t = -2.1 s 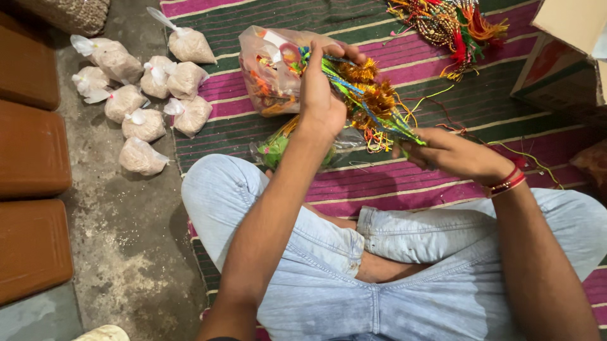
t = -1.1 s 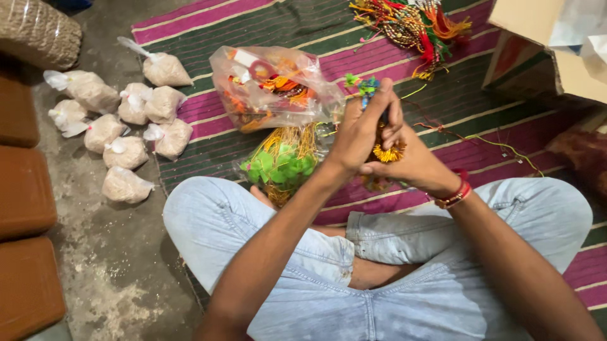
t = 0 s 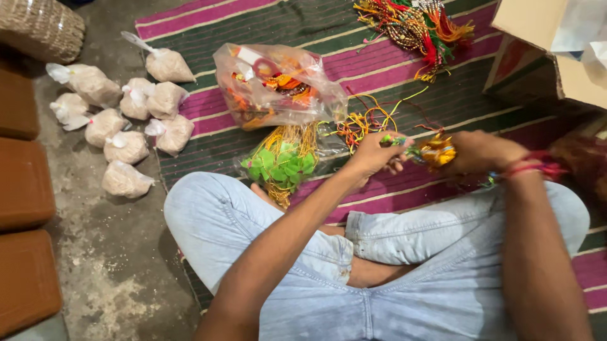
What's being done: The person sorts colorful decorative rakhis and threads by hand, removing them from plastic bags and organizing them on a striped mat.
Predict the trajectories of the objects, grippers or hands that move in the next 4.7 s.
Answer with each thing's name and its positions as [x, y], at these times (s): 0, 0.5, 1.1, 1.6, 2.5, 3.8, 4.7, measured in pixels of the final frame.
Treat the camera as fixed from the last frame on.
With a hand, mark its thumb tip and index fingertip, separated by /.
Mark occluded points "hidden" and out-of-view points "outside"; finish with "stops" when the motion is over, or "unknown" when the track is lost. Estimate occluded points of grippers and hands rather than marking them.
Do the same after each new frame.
multicolored beaded rakhi bundle: [413, 28] [413, 28] [413, 28] [413, 28] [408, 14] [355, 80] [341, 114]
blue beaded thread bunch: hidden hidden hidden hidden hidden [326, 26] outside
clear packet of green and gold rakhis: [283, 159] [283, 159] [298, 165] [309, 159] [284, 135] [292, 151] [292, 151]
left hand: [405, 144]/[408, 143] [383, 152]/[371, 124] [299, 168]/[280, 131] [306, 176]/[298, 125] [337, 141]/[328, 100] [385, 133]/[311, 52] [365, 117]/[372, 88]
right hand: [438, 174]/[446, 162] [424, 160]/[432, 112] [324, 176]/[319, 135] [326, 152]/[327, 153] [431, 54]/[462, 15] [414, 45]/[426, 32] outside

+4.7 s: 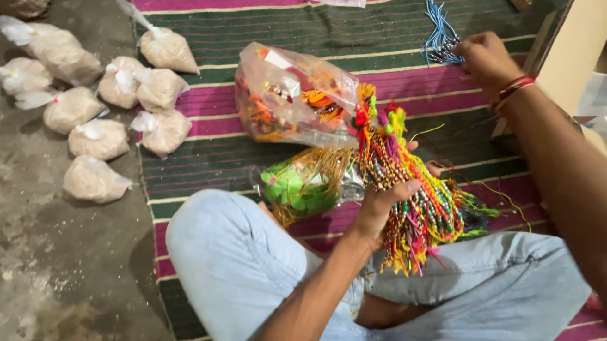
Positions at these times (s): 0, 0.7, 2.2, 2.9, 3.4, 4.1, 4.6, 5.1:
multicolored beaded rakhi bundle: [403, 185] [391, 171] [406, 191] [421, 220] [453, 225] [454, 227] [502, 223] [505, 212]
blue beaded thread bunch: [442, 42] [443, 46] [407, 200] hidden hidden hidden hidden hidden
small empty plastic pouch: [340, 3] [340, 3] [340, 3] [340, 3] [340, 3] [340, 3] [340, 3] outside
left hand: [415, 185]/[415, 146] [399, 163]/[396, 138] [409, 206]/[393, 178] [429, 236]/[416, 169] [433, 241]/[408, 181] [411, 268]/[395, 229] [391, 244]/[390, 209] [369, 24]/outside
right hand: [457, 50]/[467, 42] [469, 44]/[472, 46] [401, 201]/[388, 186] [438, 203]/[418, 189] [471, 202]/[439, 191] [476, 215]/[454, 203] [525, 207]/[510, 200] [519, 199]/[499, 187]

